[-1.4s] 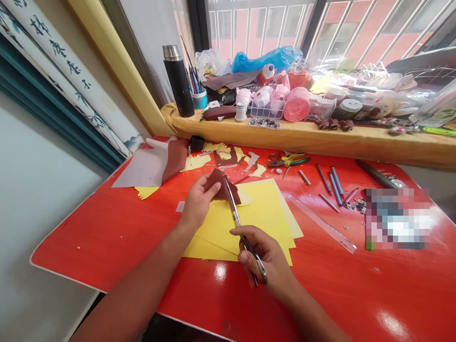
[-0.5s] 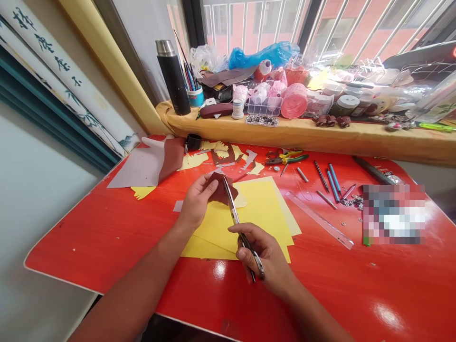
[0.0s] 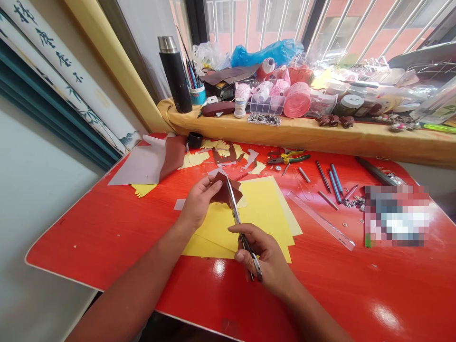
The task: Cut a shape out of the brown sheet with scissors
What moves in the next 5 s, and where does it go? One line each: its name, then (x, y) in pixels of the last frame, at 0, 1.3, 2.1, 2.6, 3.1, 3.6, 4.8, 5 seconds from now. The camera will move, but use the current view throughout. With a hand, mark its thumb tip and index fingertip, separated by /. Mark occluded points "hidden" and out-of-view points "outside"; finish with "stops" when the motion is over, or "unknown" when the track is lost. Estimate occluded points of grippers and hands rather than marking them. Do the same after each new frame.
small brown sheet: (225, 190) (225, 193) (226, 194) (224, 197) (225, 197) (223, 199) (219, 197) (218, 197)

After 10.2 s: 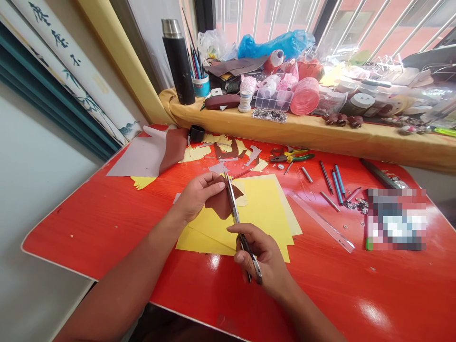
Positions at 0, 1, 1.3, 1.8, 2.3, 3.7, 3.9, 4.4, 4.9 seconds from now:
small brown sheet: (222, 198) (223, 197) (219, 193) (214, 193) (213, 187) (213, 180) stops
left hand: (228, 183)/(223, 186) (227, 183)/(223, 185) (226, 179)/(221, 182) (224, 181)/(221, 183) (222, 182)/(221, 177) (221, 178)/(217, 184) (220, 178)/(218, 181) (224, 181)/(219, 182) (221, 184)/(214, 186)

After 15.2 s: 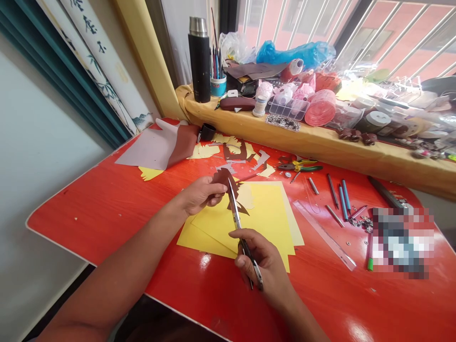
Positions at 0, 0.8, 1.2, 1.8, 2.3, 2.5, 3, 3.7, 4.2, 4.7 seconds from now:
metal scissors with black handles: (241, 236) (252, 229) (258, 228) (258, 229) (255, 229) (252, 230) (243, 233) (239, 233) (241, 232) (243, 231)
small brown sheet: (224, 181) (225, 178) (232, 191) (231, 198) (227, 210) (231, 208) (230, 186) (229, 189) (229, 185) (231, 188)
left hand: (230, 191)/(225, 191) (233, 181)/(227, 181) (238, 186)/(234, 184) (239, 188)/(232, 187) (229, 198)/(231, 199) (234, 192)/(230, 195) (226, 172)/(220, 175) (227, 174)/(228, 179) (227, 171)/(222, 174) (228, 173)/(222, 172)
right hand: (233, 253)/(227, 238) (245, 237)/(238, 227) (252, 229)/(243, 222) (249, 232)/(243, 224) (243, 233)/(239, 226) (242, 234)/(237, 227) (231, 247)/(227, 235) (240, 243)/(229, 225) (232, 246)/(231, 223) (236, 246)/(233, 222)

